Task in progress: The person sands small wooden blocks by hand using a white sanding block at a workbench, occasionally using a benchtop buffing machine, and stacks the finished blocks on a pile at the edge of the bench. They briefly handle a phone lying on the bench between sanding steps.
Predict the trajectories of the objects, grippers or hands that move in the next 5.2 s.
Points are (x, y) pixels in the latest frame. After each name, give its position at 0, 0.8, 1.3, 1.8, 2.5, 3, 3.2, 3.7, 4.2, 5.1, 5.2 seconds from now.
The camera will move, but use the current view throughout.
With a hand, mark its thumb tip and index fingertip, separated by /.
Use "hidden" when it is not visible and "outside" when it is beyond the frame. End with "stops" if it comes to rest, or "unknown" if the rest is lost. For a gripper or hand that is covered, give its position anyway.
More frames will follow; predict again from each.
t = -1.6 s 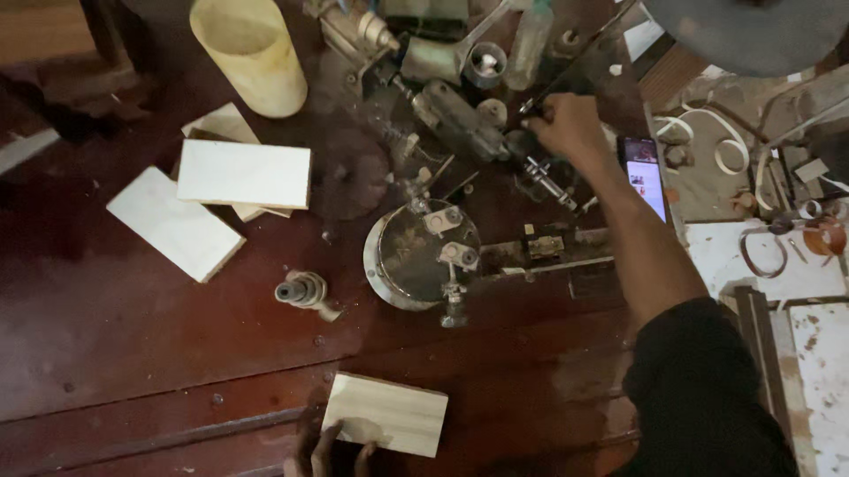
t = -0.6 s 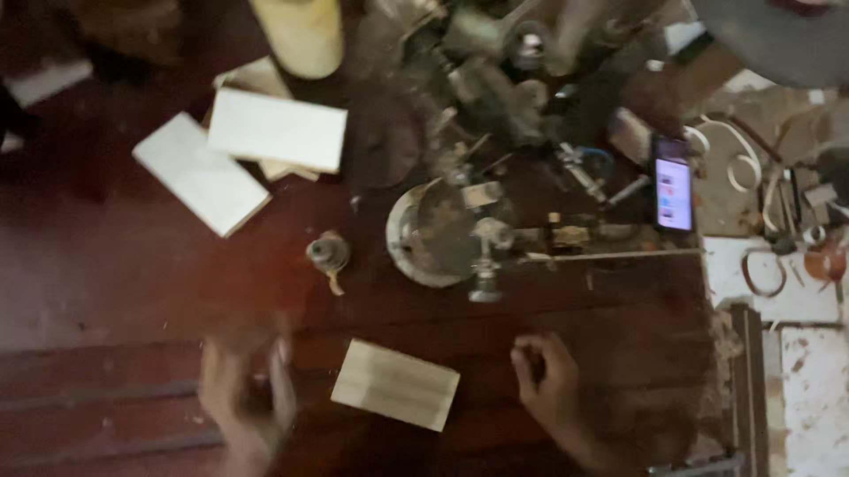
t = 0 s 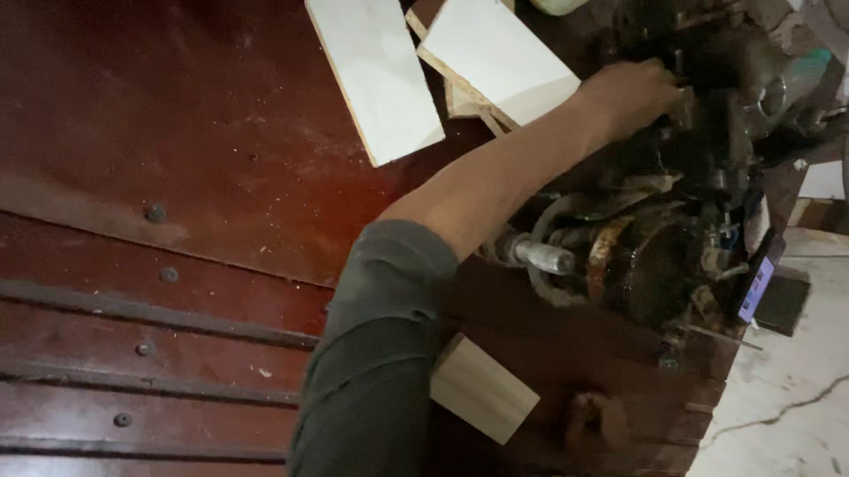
light wood-grain block: (483, 390) (483, 390) (483, 390) (458, 361) (550, 352) (578, 364) (533, 332) (413, 277) (412, 273) (524, 408) (514, 438)
left hand: (649, 106)/(698, 79) (731, 117)/(706, 79) (727, 219)/(677, 183) (415, 373)/(421, 329) (499, 341)/(504, 321) (518, 345)/(516, 332) (481, 321)/(477, 309) (391, 234)/(388, 215) (394, 293)/(349, 237) (526, 420)/(471, 337) outside/(490, 404)
right hand: (577, 385)/(581, 394) (572, 384)/(579, 391) (553, 377)/(563, 380) (443, 402)/(466, 351) (500, 349)/(530, 312) (519, 349)/(548, 325) (478, 324)/(502, 300) (361, 293)/(368, 270) (453, 297)/(416, 299) (485, 451)/(524, 381) (482, 415)/(510, 363)

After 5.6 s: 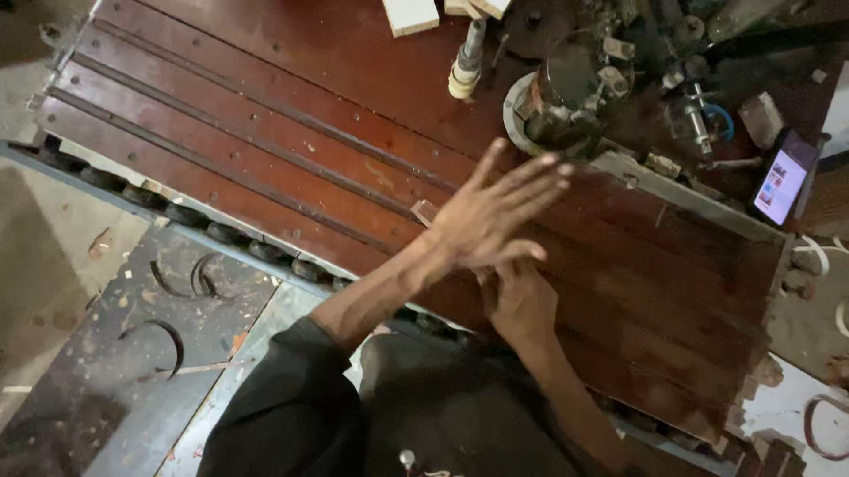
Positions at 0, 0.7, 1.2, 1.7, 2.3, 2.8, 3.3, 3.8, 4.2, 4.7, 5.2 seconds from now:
light wood-grain block: (444, 228) (523, 264) (517, 280) (508, 277) (499, 274) (460, 248) (472, 258) (483, 268) (466, 254) hidden hidden
left hand: (554, 262)/(573, 185) (427, 246)/(458, 169) (578, 233)/(572, 160) (643, 341)/(676, 196) (567, 263)/(570, 169) (602, 288)/(598, 189) (609, 272)/(593, 187) (548, 232)/(529, 160) (648, 290)/(665, 198) (716, 336)/(758, 213) (584, 257)/(571, 180)
right hand: (482, 271)/(497, 251) (488, 264)/(498, 255) (488, 268)/(490, 263) (482, 266)/(501, 242) (491, 281)/(511, 265) (485, 274)/(507, 252) (508, 273)/(525, 248) (498, 279)/(511, 259) (512, 280)/(525, 258) (549, 259)/(570, 210) (495, 285)/(514, 266)

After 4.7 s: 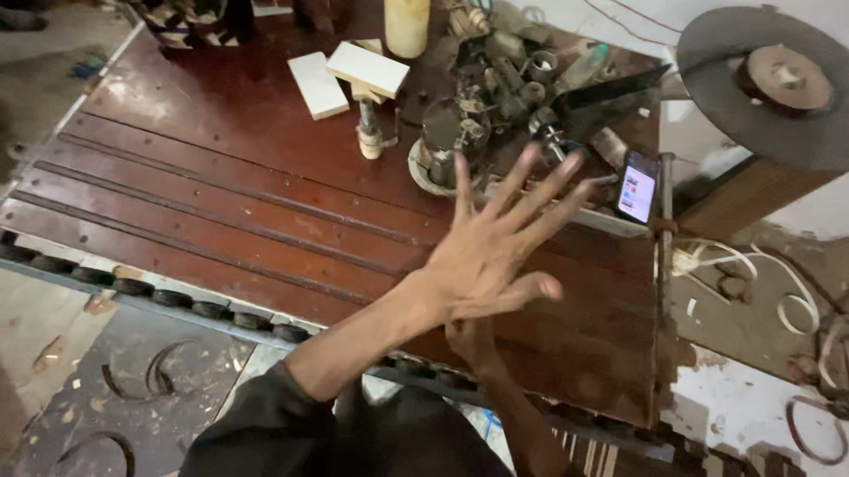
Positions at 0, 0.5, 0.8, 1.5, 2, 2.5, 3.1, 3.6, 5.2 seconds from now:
light wood-grain block: hidden hidden hidden (446, 294) (421, 294) (465, 445) (428, 305) hidden hidden
left hand: (563, 296)/(572, 202) (484, 268)/(463, 210) (497, 306)/(490, 241) (560, 320)/(552, 260) (543, 325)/(541, 280) (445, 404)/(461, 377) (412, 254)/(412, 247) (543, 337)/(535, 277) (535, 302)/(538, 206)
right hand: (453, 273)/(468, 233) (421, 308)/(436, 290) (418, 308)/(434, 283) (436, 301)/(447, 271) (434, 325)/(440, 287) (446, 425)/(439, 391) (456, 324)/(457, 304) (429, 326)/(442, 276) (453, 297)/(458, 264)

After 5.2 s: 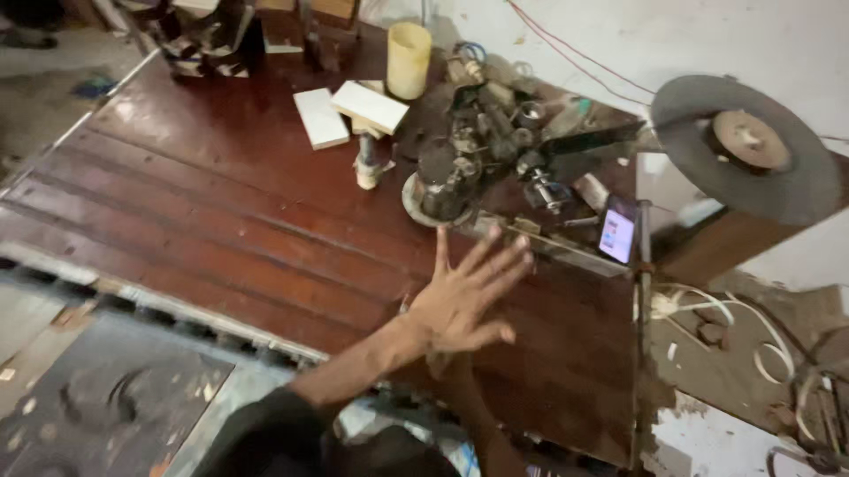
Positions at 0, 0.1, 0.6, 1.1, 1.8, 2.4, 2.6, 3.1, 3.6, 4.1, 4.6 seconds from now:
light wood-grain block: hidden hidden (292, 92) outside outside hidden hidden hidden hidden hidden hidden
white laminated block: (321, 118) (321, 118) (321, 118) (321, 118) (267, 147) (240, 216) (253, 236) (257, 236) (277, 240) (304, 269) (341, 299)
left hand: (521, 335)/(525, 243) (474, 300)/(458, 222) (292, 92)/(263, 69) outside (265, 141)/(246, 131) (79, 290)/(68, 268) (168, 258)/(147, 235) (242, 249)/(219, 194) (311, 271)/(302, 226) (230, 196)/(229, 168) (325, 269)/(340, 249)
right hand: (441, 328)/(447, 296) (432, 307)/(442, 276) (402, 292)/(411, 276) (427, 318)/(435, 315) (374, 300)/(400, 277) (243, 259)/(252, 199) (248, 277)/(263, 216) (250, 266)/(283, 204) (333, 252)/(295, 263) (331, 307)/(333, 273) (333, 332)/(356, 274)

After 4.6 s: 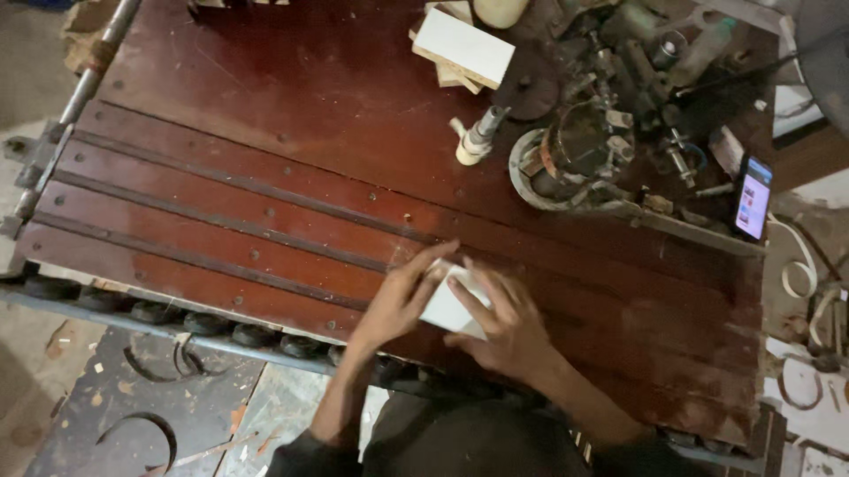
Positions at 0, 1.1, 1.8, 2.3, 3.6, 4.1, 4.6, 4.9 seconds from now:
white laminated block: (454, 299) (488, 224) (539, 250) (489, 211) (446, 228) (408, 164) (445, 210) (500, 282)
left hand: (429, 264)/(437, 237) (477, 232)/(472, 198) (496, 252)/(487, 234) (447, 171)/(436, 151) (438, 256)/(403, 215) (413, 174)/(362, 149) (464, 247)/(423, 170) (544, 308)/(480, 264)
right hand: (454, 341)/(474, 276) (482, 254)/(493, 217) (511, 263)/(521, 235) (463, 232)/(471, 205) (474, 275)/(450, 247) (526, 343)/(511, 301) (521, 355)/(534, 306) (499, 322)/(517, 292)

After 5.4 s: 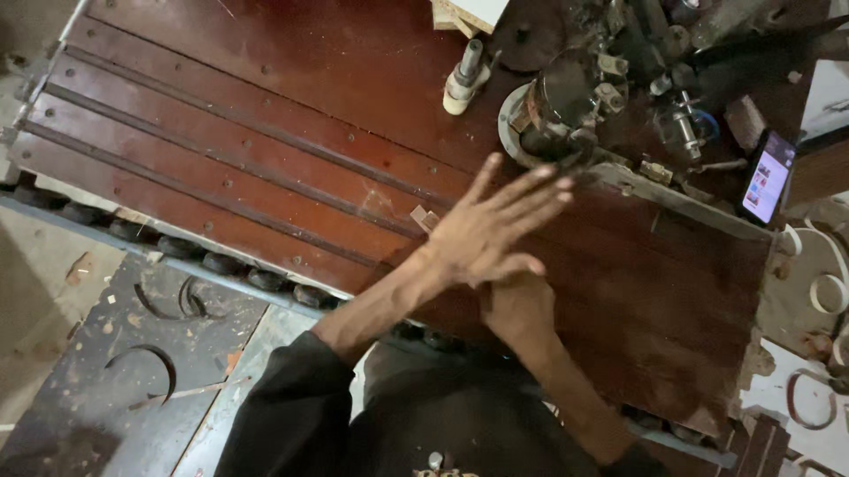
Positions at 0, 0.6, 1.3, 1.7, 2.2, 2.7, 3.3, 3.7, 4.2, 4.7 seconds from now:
white laminated block: (438, 232) (526, 287) (483, 271) (458, 261) (449, 255) (489, 285) (472, 274) (461, 267) (447, 258) (468, 264)
left hand: (532, 271)/(547, 205) (462, 245)/(472, 184) (667, 367)/(708, 200) (630, 339)/(660, 241) (587, 299)/(599, 221) (567, 256)/(573, 165) (595, 277)/(567, 207) (561, 330)/(583, 228) (598, 290)/(595, 217) (599, 296)/(585, 230)
right hand: (484, 282)/(493, 272) (502, 287)/(508, 274) (490, 292)/(498, 274) (476, 291)/(493, 267) (482, 289)/(499, 280) (474, 289)/(493, 268) (492, 289)/(508, 263) (476, 299)/(484, 269) (484, 287)/(504, 251) (488, 294)/(505, 269)

